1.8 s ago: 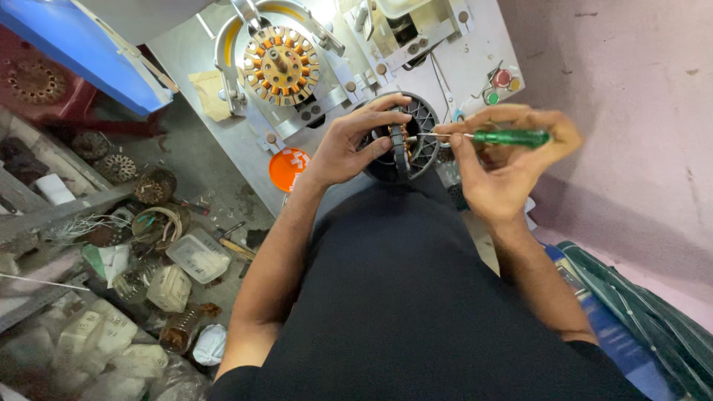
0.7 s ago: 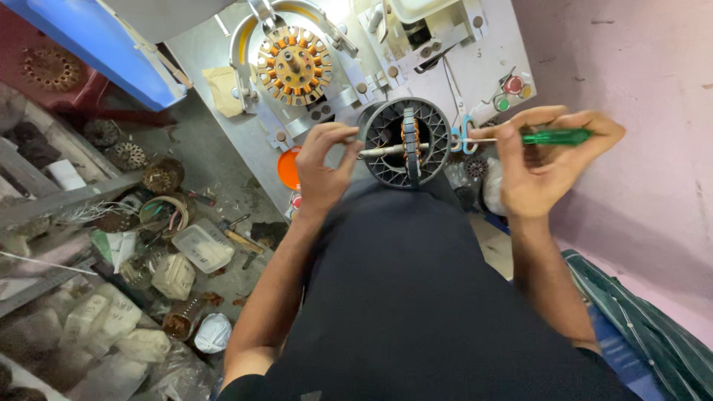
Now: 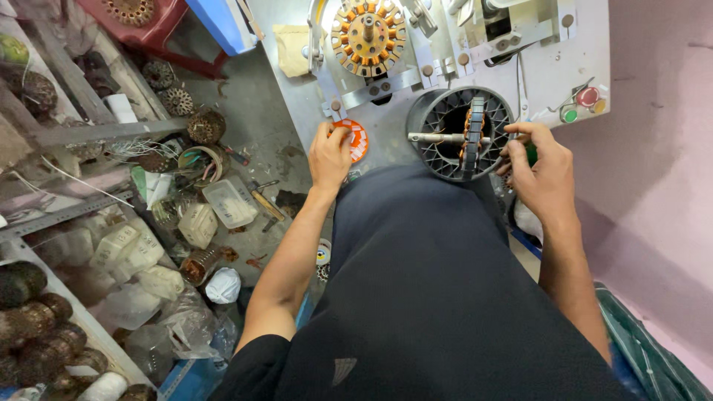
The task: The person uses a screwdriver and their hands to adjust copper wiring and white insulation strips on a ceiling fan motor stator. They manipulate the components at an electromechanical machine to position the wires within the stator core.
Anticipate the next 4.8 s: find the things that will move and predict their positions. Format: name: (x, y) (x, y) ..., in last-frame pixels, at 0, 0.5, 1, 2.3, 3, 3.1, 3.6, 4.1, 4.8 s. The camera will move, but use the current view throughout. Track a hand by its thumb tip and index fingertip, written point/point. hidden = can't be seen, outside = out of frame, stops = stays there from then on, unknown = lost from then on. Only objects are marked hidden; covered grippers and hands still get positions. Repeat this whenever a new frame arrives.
green-handled screwdriver: (529, 155) (478, 183) (492, 191) (503, 184) (504, 172) (510, 162) (530, 147) (519, 146) (550, 163)
small white insulation strip: hidden (432, 166) (462, 184) (486, 147) (486, 144) hidden hidden hidden hidden
left hand: (350, 137)/(346, 131) (420, 166)/(421, 156) (456, 181)/(458, 173) (468, 158)/(485, 126) (468, 146)/(486, 127) (469, 148)/(486, 130) (464, 159)/(486, 130) (464, 154)/(480, 125) (476, 187)/(500, 105)
right hand: (514, 142)/(509, 127) (442, 175)/(447, 157) (469, 178)/(475, 174) (486, 154)/(495, 148) (487, 154)/(489, 144) (485, 153)/(489, 144) (484, 155)/(491, 145) (486, 150)/(496, 138) (528, 160)/(603, 154)

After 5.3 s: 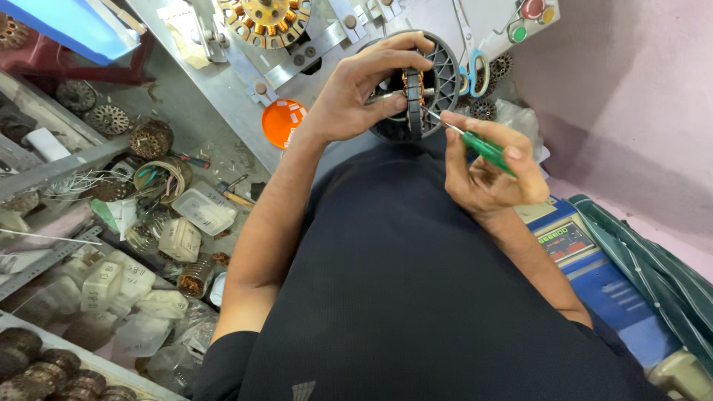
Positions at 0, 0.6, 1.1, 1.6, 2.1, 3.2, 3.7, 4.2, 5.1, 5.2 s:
green-handled screwdriver: (472, 141) (462, 108) (488, 89) (491, 115) hidden (472, 110) (455, 114) (449, 132) (437, 170) (450, 163)
copper-wound fan stator with steel shaft: (413, 98) (414, 102) (410, 103) (415, 113) (409, 87) (408, 94) (404, 100) (454, 72) (427, 71) (427, 71)
small white insulation strip: hidden hidden hidden hidden hidden hidden hidden hidden (403, 154) (416, 140)
left hand: (407, 107)/(425, 65) (409, 109)/(421, 76) (408, 103)/(424, 73) (409, 114)/(422, 93) (388, 106)/(397, 82) (290, 108)/(283, 96) (293, 114)/(289, 107) (371, 112)/(366, 106) (394, 148)/(396, 145) (404, 139)/(401, 129)
right hand: (452, 130)/(512, 149) (444, 108)/(489, 108) (464, 87)/(521, 72) (470, 114)/(525, 114) (418, 22)/outside (434, 149)/(440, 79) (411, 145)/(417, 83) (450, 116)/(469, 56) (413, 149)/(416, 146) (425, 143)/(430, 136)

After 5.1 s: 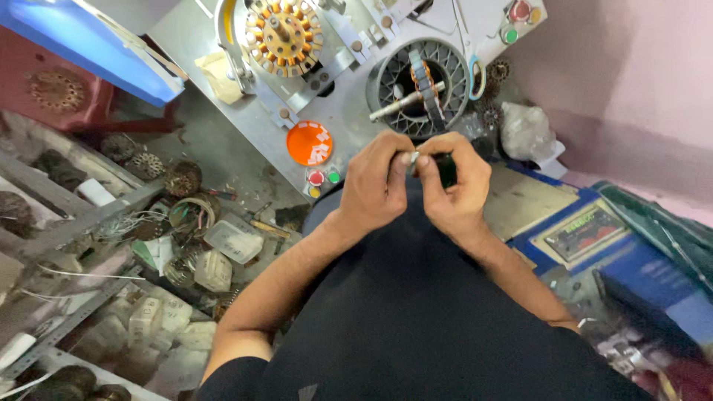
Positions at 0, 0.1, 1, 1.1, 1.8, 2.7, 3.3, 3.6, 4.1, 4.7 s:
green-handled screwdriver: (444, 168) (454, 161) (485, 125) (482, 122) (477, 128) (463, 115) (476, 95) (471, 100) (518, 95) (498, 121)
copper-wound fan stator with steel shaft: (427, 90) (427, 90) (430, 98) (432, 95) (435, 103) (427, 106) (421, 117) (424, 122) (434, 107) (442, 99)
small white insulation strip: (413, 157) (423, 144) (446, 111) (445, 105) (446, 106) hidden hidden hidden hidden hidden
left hand: (405, 152)/(407, 149) (413, 144)/(410, 136) (447, 126)/(442, 59) (446, 128)/(441, 64) (434, 111)/(434, 84) (431, 109)/(433, 89) (424, 127)/(431, 91) (432, 129)/(436, 96) (455, 150)/(447, 63) (431, 112)/(440, 72)
right hand: (422, 153)/(424, 150) (431, 147)/(435, 141) (450, 115)/(458, 106) (449, 109)/(457, 103) (449, 111)/(455, 103) (448, 114)/(447, 108) (441, 119)/(445, 107) (445, 122)/(449, 109) (523, 81)/(552, 49) (473, 121)/(541, 113)

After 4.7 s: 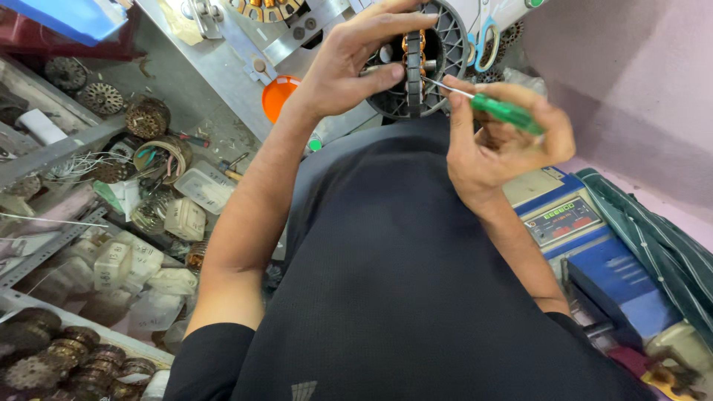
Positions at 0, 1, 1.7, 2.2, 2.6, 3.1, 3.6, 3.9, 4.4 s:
green-handled screwdriver: (483, 102) (501, 49) (570, 92) (510, 109) (476, 94) (434, 89) (446, 123) (483, 101) (476, 113)
copper-wound fan stator with steel shaft: (414, 67) (414, 66) (419, 67) (419, 67) (419, 67) (419, 67) (419, 67) (419, 67) (421, 82)
small white insulation strip: hidden hidden hidden hidden hidden (381, 98) (413, 115) (442, 82) (438, 81)
left hand: (406, 77)/(423, 23) (409, 76)/(427, 43) (298, 93)/(292, 82) (311, 99)/(300, 93) (296, 80)/(293, 70) (371, 116)/(368, 104) (407, 124)/(401, 115) (415, 98)/(408, 71) (418, 92)/(434, 52)
right hand: (456, 96)/(537, 101) (467, 50)/(537, 31) (588, 49)/(641, 39) (486, 94)/(493, 67) (447, 83)/(437, 47) (388, 94)/(387, 78) (423, 116)/(421, 109) (449, 88)/(456, 75) (444, 89)/(451, 81)

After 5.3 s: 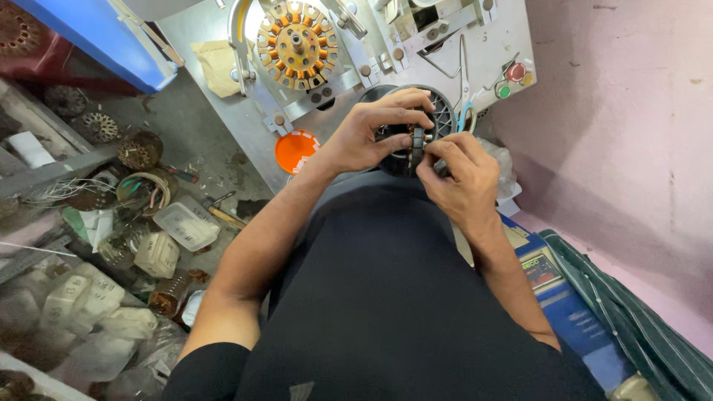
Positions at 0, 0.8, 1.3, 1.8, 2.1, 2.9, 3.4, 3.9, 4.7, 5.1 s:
green-handled screwdriver: (441, 168) (469, 138) (455, 140) (484, 145) (480, 165) (460, 153) (475, 139) (500, 159) (497, 155) (489, 180)
left hand: (410, 146)/(424, 124) (412, 155)/(434, 122) (413, 150)/(430, 120) (426, 182)/(436, 104) (422, 175)/(433, 107) (407, 152)/(427, 122) (407, 151)/(426, 130) (392, 141)/(391, 117) (310, 160)/(307, 155) (313, 153)/(307, 150)
right hand: (426, 154)/(430, 146) (434, 149)/(438, 139) (436, 149)/(441, 133) (508, 135)/(517, 126) (459, 161)/(522, 160) (443, 154)/(479, 157) (454, 139)/(496, 131) (481, 151)/(534, 161) (483, 148)/(528, 144) (503, 158)/(516, 141)

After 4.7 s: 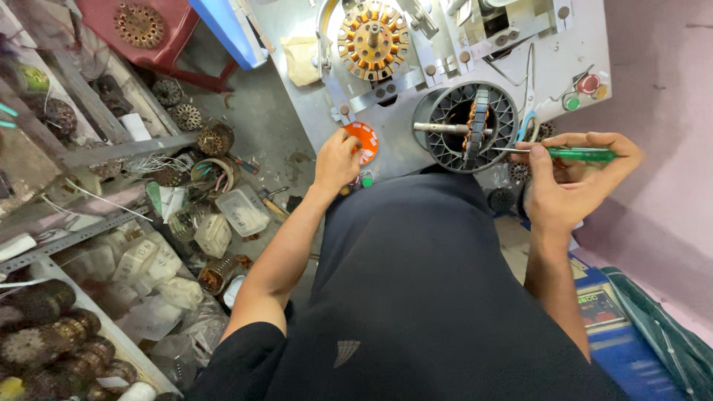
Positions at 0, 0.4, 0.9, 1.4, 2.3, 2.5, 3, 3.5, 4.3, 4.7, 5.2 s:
green-handled screwdriver: (554, 153) (543, 175) (515, 184) (488, 193) (511, 170) (508, 169) (518, 157) (528, 145) (542, 142) (552, 151) (512, 177)
copper-wound fan stator with steel shaft: (477, 129) (477, 129) (477, 129) (477, 129) (474, 142) stops
small white insulation strip: hidden hidden (447, 177) (464, 171) (486, 141) (485, 140) (481, 142) hidden hidden hidden hidden
left hand: (361, 152)/(359, 147) (366, 144)/(361, 140) (441, 179)/(440, 171) (453, 175)/(461, 167) (468, 145)/(485, 122) (467, 145)/(484, 122) (467, 141)/(486, 122) (467, 145)/(488, 120) (469, 160)/(496, 107) (476, 177)/(496, 108) (463, 148)/(490, 114)
right hand: (539, 145)/(589, 142) (560, 153)/(576, 136) (456, 179)/(462, 172) (469, 174)/(474, 169) (490, 147)/(497, 142) (487, 147)/(495, 143) (481, 150)/(486, 142) (488, 152)/(490, 137) (513, 153)/(534, 114) (556, 145)/(597, 137) (497, 165)/(541, 177)

